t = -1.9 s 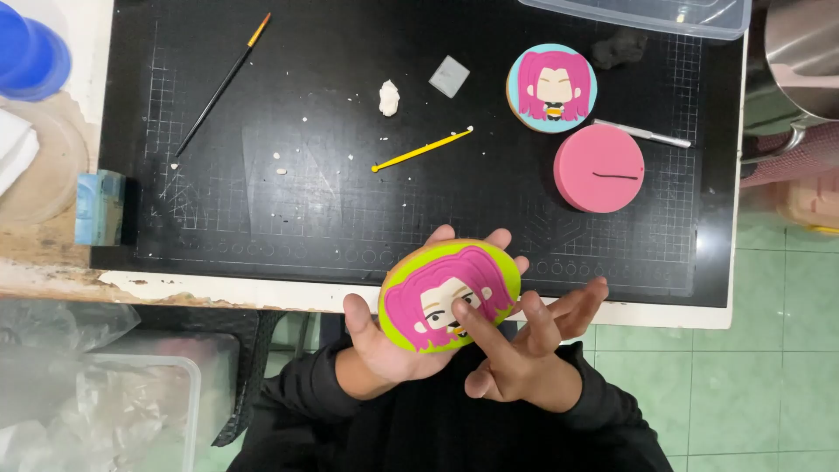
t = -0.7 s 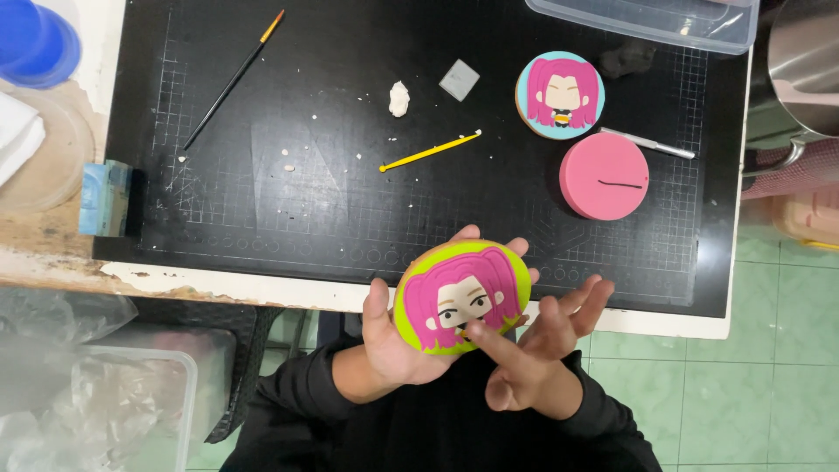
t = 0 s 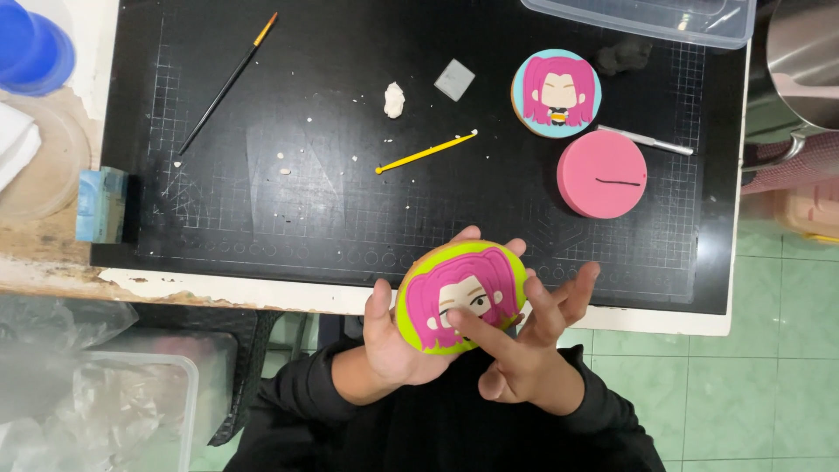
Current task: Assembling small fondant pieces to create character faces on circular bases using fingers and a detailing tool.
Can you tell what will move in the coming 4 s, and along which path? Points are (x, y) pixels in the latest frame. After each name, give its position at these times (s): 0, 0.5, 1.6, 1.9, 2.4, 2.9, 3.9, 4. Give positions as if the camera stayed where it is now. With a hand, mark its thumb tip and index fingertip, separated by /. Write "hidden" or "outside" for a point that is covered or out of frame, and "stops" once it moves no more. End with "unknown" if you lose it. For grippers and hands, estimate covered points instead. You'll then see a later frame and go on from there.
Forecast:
green round cookie with pink-haired face: (461, 298) (462, 295) (498, 224) (497, 216) stops
yellow modelling tool: (426, 152) (426, 152) (426, 152) (434, 158) (464, 159) (563, 198) (546, 210) (547, 210)
left hand: (381, 279)/(478, 234) (382, 272)/(481, 230) (421, 313)/(336, 246) (408, 277)/(384, 245) (437, 252)/(410, 221) (431, 256)/(435, 248) (399, 271)/(436, 269) (398, 272)/(435, 269)
right hand: (492, 390)/(454, 316) (485, 398)/(449, 330) (484, 270)/(471, 205) (460, 190)/(446, 168) (451, 185)/(446, 160) (559, 200)/(558, 194) (523, 213)/(530, 206) (522, 215)/(529, 206)

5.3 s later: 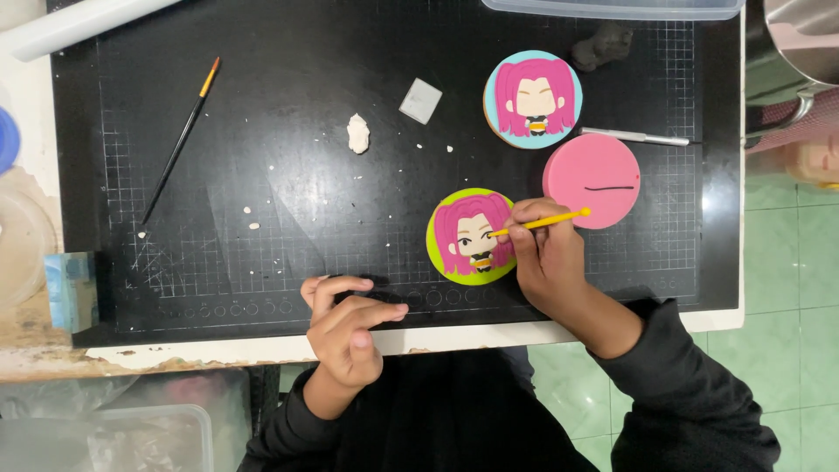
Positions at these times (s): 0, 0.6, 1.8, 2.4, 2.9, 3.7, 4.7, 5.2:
yellow modelling tool: (539, 223) (535, 223) (464, 135) (396, 90) stops
lump of white fondant: (358, 134) (358, 134) (358, 134) (359, 135) (354, 139) (345, 146) stops
left hand: (356, 333)/(402, 313) (356, 334)/(402, 313) (358, 349)/(409, 324) (363, 301)/(375, 277) (340, 164)/(338, 150) (330, 188)/(330, 165) (313, 227)/(365, 199) (304, 229)/(355, 201)
right hand: (512, 225)/(516, 219) (508, 226)/(513, 218) (473, 168)/(472, 114) (372, 143)/(371, 142) (363, 145)/(364, 139) (409, 171)/(391, 180) (431, 337)/(391, 302) (435, 343)/(395, 306)

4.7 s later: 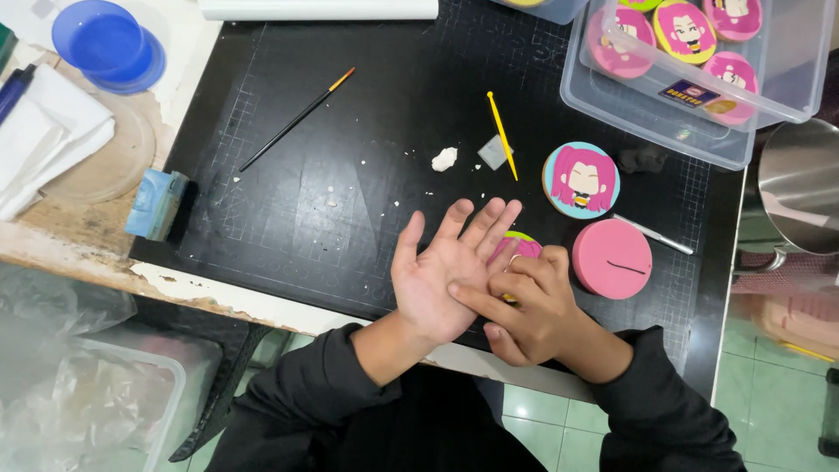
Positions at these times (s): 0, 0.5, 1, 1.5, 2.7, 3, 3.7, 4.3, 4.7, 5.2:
left hand: (411, 214)/(466, 204) (406, 213)/(460, 203) (410, 212)/(463, 203) (435, 216)/(487, 213) (486, 263)/(487, 264) (474, 249)/(475, 252) (424, 219)/(428, 222) (440, 227)/(449, 227) (437, 228)/(458, 227) (390, 209)/(442, 186)
right hand: (494, 327)/(458, 293) (492, 335)/(461, 298) (496, 279)/(477, 279) (475, 288)/(471, 281) (499, 259)/(498, 262) (502, 242)/(499, 245) (455, 167)/(454, 167) (462, 232)/(444, 221) (464, 233)/(463, 225) (466, 354)/(443, 305)

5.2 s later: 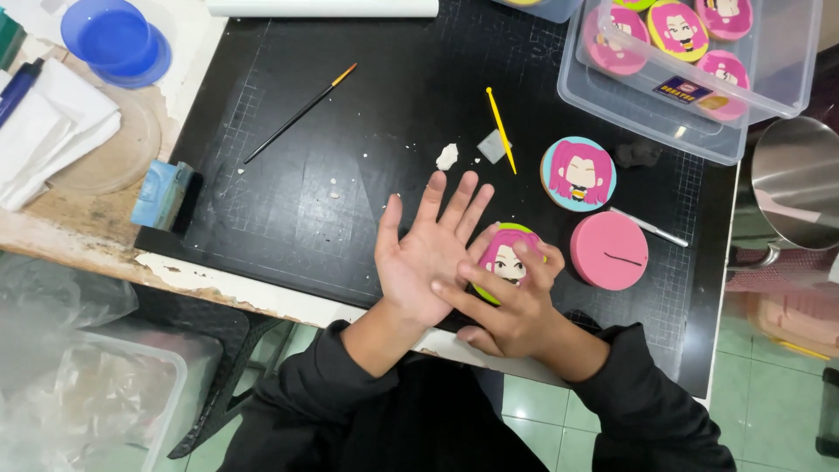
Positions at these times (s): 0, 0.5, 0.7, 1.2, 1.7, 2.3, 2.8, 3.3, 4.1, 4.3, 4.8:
left hand: (391, 199)/(441, 175) (388, 203)/(438, 176) (388, 203)/(437, 178) (391, 205)/(441, 180) (387, 206)/(437, 181) (404, 210)/(456, 190) (413, 212)/(464, 197) (380, 212)/(428, 195) (383, 213)/(426, 198) stops
right hand: (465, 339)/(443, 292) (475, 355)/(445, 299) (477, 360)/(444, 305) (489, 328)/(457, 282) (491, 343)/(452, 291) (456, 287)/(450, 280) (477, 287)/(479, 278) (516, 266)/(513, 264) (525, 270)/(510, 261) (528, 270)/(510, 260) (532, 272)/(509, 265)

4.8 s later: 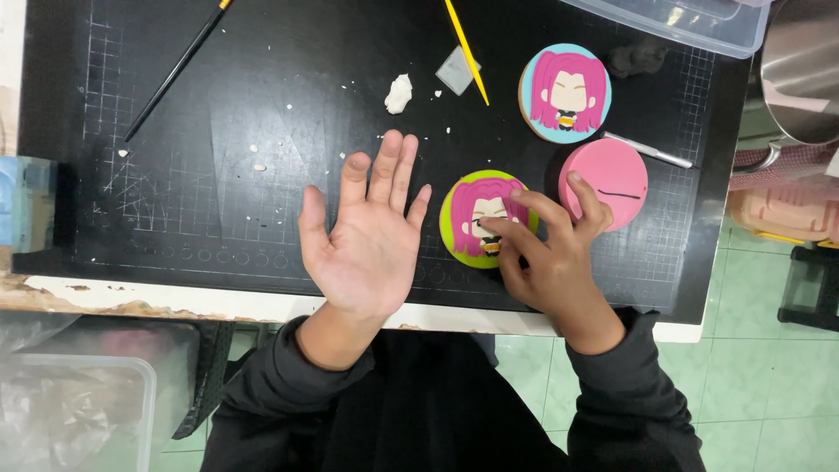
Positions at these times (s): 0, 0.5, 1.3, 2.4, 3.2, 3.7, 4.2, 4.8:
left hand: (311, 191)/(364, 165) (309, 188)/(361, 166) (309, 187)/(359, 165) (257, 262)/(307, 234) (462, 199)/(473, 179) (478, 177)/(480, 178) (403, 112)/(406, 108) (390, 108)/(400, 98)
right hand: (516, 228)/(488, 225) (515, 227)/(490, 225) (513, 230)/(488, 223) (448, 92)/(447, 89) (487, 184)/(488, 176) (484, 178)/(487, 171) (517, 149)/(499, 150) (512, 149)/(503, 145)

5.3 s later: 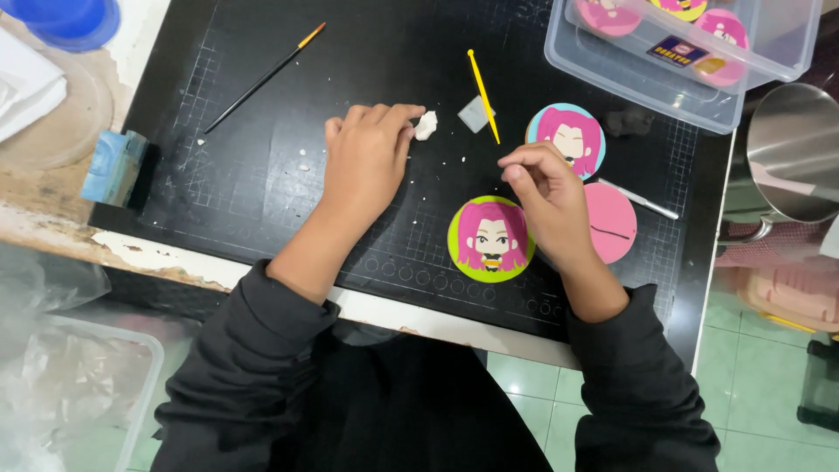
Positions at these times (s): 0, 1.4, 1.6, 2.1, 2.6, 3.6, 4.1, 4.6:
left hand: (404, 134)/(418, 116) (373, 157)/(427, 136) (373, 158)/(427, 138) (373, 156)/(427, 133) (374, 156)/(429, 138) (319, 187)/(368, 170) (289, 207)/(334, 189) (290, 208)/(338, 193)
right hand: (511, 164)/(500, 165) (463, 272)/(434, 226) (459, 281)/(428, 232) (457, 284)/(428, 233) (444, 225)/(438, 221) (521, 233)/(527, 231) (533, 241)/(514, 234) (524, 236)/(512, 236)

